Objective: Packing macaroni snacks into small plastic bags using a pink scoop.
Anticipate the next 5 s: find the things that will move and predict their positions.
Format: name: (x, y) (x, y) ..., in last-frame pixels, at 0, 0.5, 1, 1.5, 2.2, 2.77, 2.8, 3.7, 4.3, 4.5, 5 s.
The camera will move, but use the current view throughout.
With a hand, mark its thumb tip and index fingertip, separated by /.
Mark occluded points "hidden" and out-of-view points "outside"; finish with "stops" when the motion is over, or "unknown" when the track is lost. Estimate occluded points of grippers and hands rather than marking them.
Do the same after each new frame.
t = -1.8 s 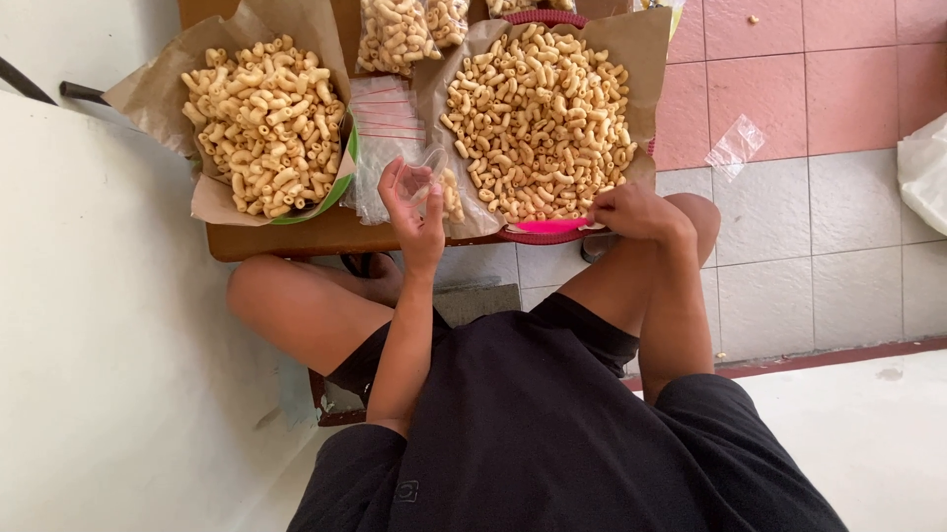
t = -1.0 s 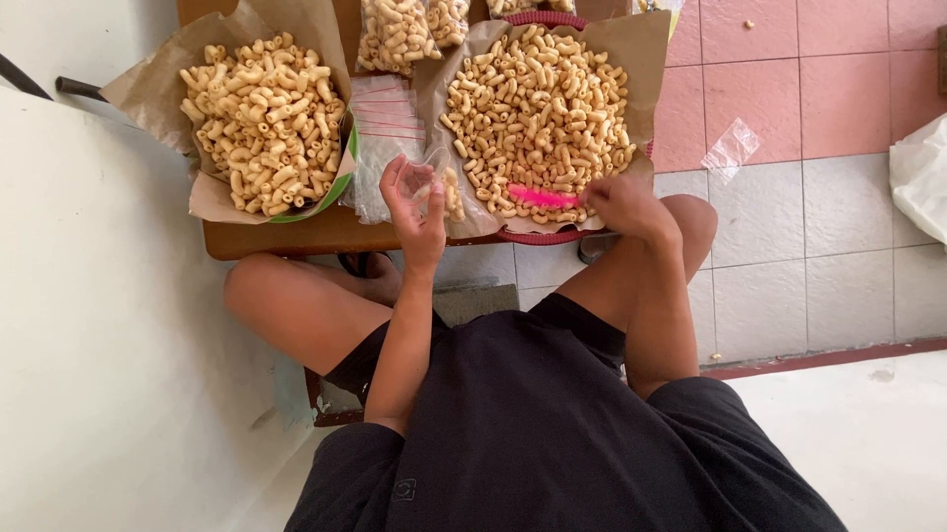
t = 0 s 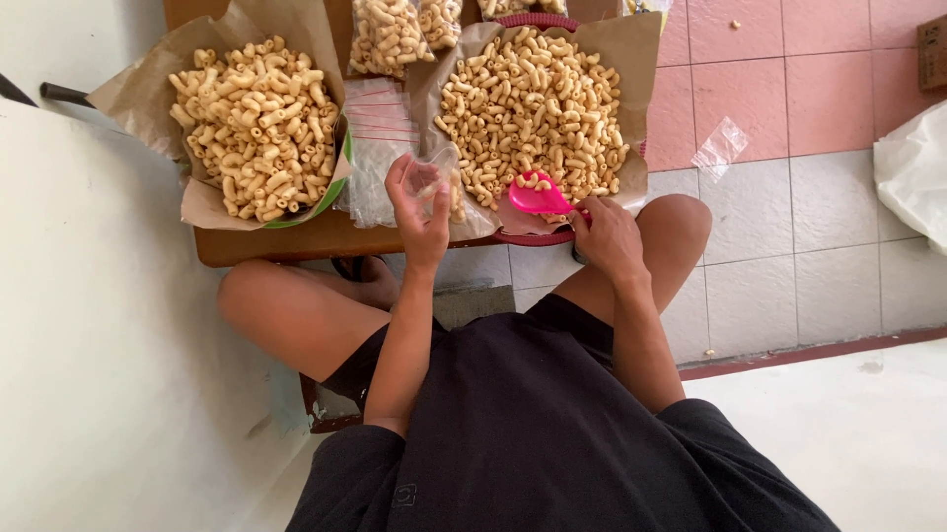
pink plastic scoop: (545, 199) (533, 203) (545, 182) (528, 156) (512, 146) (539, 231) (537, 231) (552, 147) (523, 126) (542, 165) (524, 200)
small clear zip bag of macaroni snacks: (435, 185) (437, 184) (447, 176) (473, 178) (484, 166) (439, 152) (441, 151) (466, 146) (463, 149) (464, 145) (453, 142)
left hand: (440, 184)/(405, 154) (442, 188)/(407, 158) (461, 186)/(426, 153) (494, 187)/(460, 147) (508, 174)/(478, 137) (449, 157)/(410, 130) (450, 157)/(411, 130) (483, 161)/(439, 125) (482, 163)/(438, 125) (485, 168)/(449, 131) (472, 180)/(434, 148)
right hand: (572, 215)/(579, 211) (556, 216)/(563, 215) (571, 206)/(573, 202) (559, 186)/(566, 176) (542, 176)/(547, 167) (564, 238)/(566, 237) (561, 240)/(564, 240) (583, 180)/(583, 174) (553, 162)/(559, 149) (570, 190)/(576, 188) (548, 217)/(552, 218)

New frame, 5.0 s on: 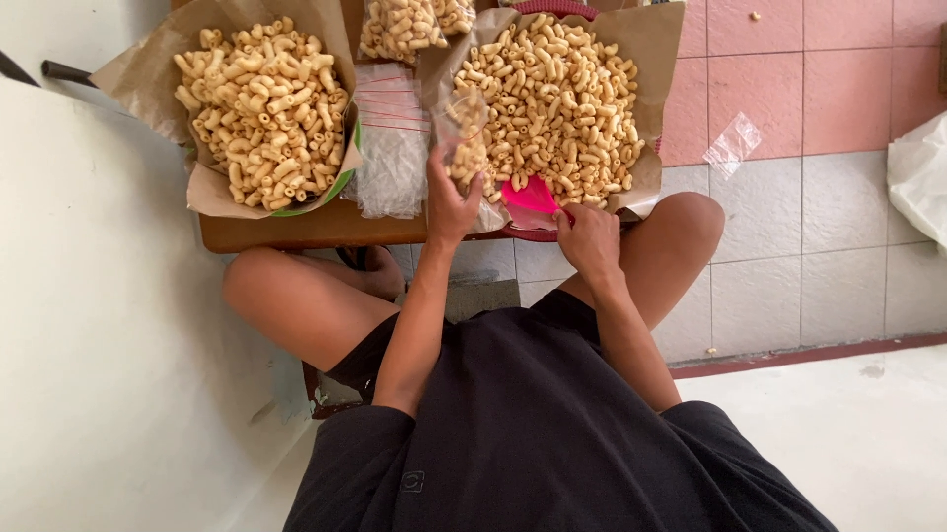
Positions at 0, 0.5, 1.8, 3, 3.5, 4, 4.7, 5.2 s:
pink plastic scoop: (534, 197) (552, 172) (583, 98) (555, 165) (549, 160) (577, 159) (578, 151) (623, 158)
small clear zip bag of macaroni snacks: (465, 136) (459, 162) (494, 147) (467, 164) stops
left hand: (483, 176)/(445, 142) (469, 191)/(434, 157) (490, 179)/(456, 134) (484, 182)/(452, 156) stops
right hand: (558, 215)/(562, 216) (578, 201)/(581, 196) (607, 143)/(616, 130) (580, 191)/(584, 188) (571, 184)/(574, 185) (592, 190)/(598, 184) (597, 180)/(598, 172) (631, 187)/(631, 176)

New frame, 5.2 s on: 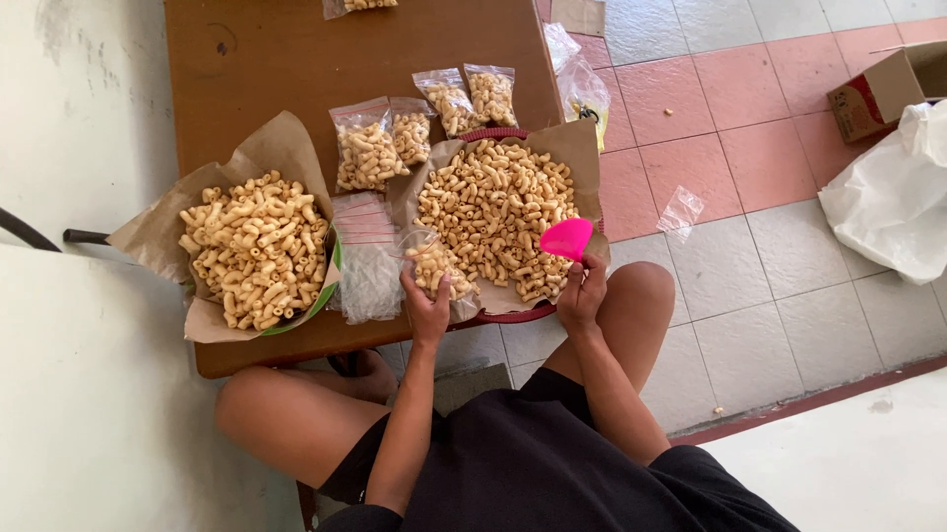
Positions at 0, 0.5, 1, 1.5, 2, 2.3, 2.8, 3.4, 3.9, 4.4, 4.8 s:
pink plastic scoop: (568, 241) (529, 245) (536, 244) (545, 235) (539, 277) (529, 301) (506, 283) (510, 239) (527, 225) (503, 303) (517, 300)
small clear zip bag of macaroni snacks: (436, 266) (436, 267) (436, 265) (420, 268) (402, 274) (405, 283) (417, 282) (456, 270) (455, 272) (406, 287) (405, 291)
left hand: (447, 277)/(412, 260) (447, 277)/(413, 261) (447, 278)/(413, 261) (438, 280)/(405, 264) (420, 285)/(377, 264) (423, 297)/(381, 274) (429, 298)/(387, 270) (469, 293)/(436, 253) (476, 299)/(437, 256) (415, 295)/(375, 267) (416, 300)/(375, 271)
right hand: (580, 265)/(579, 255) (548, 264)/(554, 258) (554, 264)/(558, 258) (568, 264)/(571, 256) (567, 292)/(567, 283) (553, 306)/(556, 309) (529, 291)/(529, 286) (543, 253)/(540, 244) (569, 243)/(559, 236) (529, 307)/(527, 305) (540, 294)/(544, 295)

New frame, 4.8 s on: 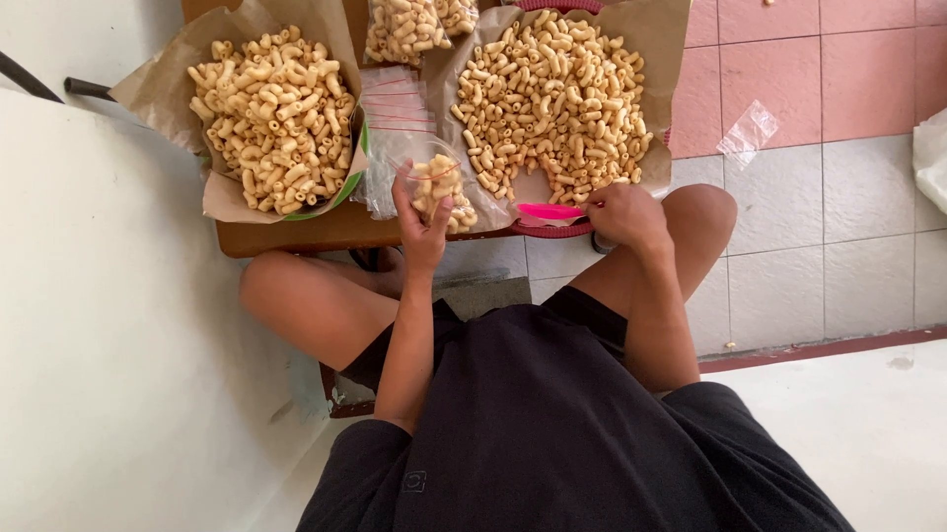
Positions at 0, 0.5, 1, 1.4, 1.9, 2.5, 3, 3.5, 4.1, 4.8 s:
pink plastic scoop: (558, 211) (526, 190) (556, 169) (542, 152) (566, 175) (531, 186) (539, 175) (489, 179) (547, 159) (554, 170)
small clear zip bag of macaroni snacks: (438, 188) (446, 188) (471, 182) (488, 185) (450, 182) (440, 185) (437, 187) (445, 201) (464, 195) (447, 182)
left hand: (449, 199)/(405, 161) (459, 198)/(417, 159) (484, 202)/(445, 161) (500, 208)/(466, 162) (462, 201)/(420, 160) (454, 204)/(414, 165) (451, 207)/(417, 160) (453, 225)/(429, 169) (466, 224)/(457, 159) (455, 208)/(432, 152)
right hand: (585, 207)/(588, 208) (552, 201)/(549, 195) (584, 192)/(586, 181) (579, 176)/(580, 167) (596, 194)/(599, 187) (555, 202)/(558, 198) (566, 198)/(566, 190) (525, 200)/(522, 190) (573, 204)/(578, 189) (572, 213)/(577, 196)

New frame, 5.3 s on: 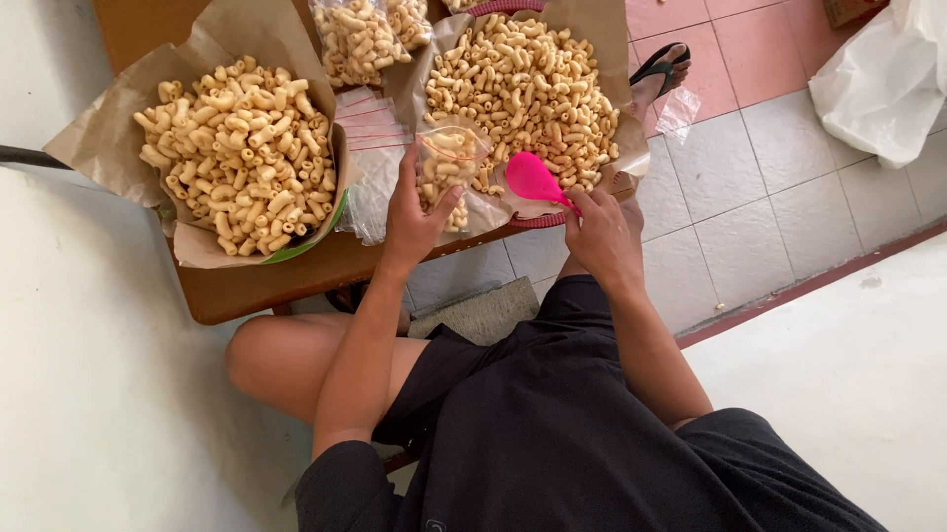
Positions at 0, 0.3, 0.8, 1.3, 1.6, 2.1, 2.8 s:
pink plastic scoop: (539, 182) (515, 189) (531, 172) (535, 181) (533, 174) (546, 174) (521, 166)
small clear zip bag of macaroni snacks: (451, 168) (451, 169) (427, 193) (460, 180) (455, 182) (449, 185) (459, 177)
left hand: (465, 191)/(421, 139) (464, 192)/(423, 141) (444, 213)/(403, 166) (474, 205)/(434, 149) (468, 207)/(431, 154) (461, 210)/(423, 156) (467, 199)/(432, 145)
right hand: (567, 210)/(564, 194) (544, 214)/(536, 200) (558, 201)/(553, 186) (564, 212)/(555, 196) (562, 208)/(558, 191) (577, 193)/(576, 187) (552, 188)/(548, 179)

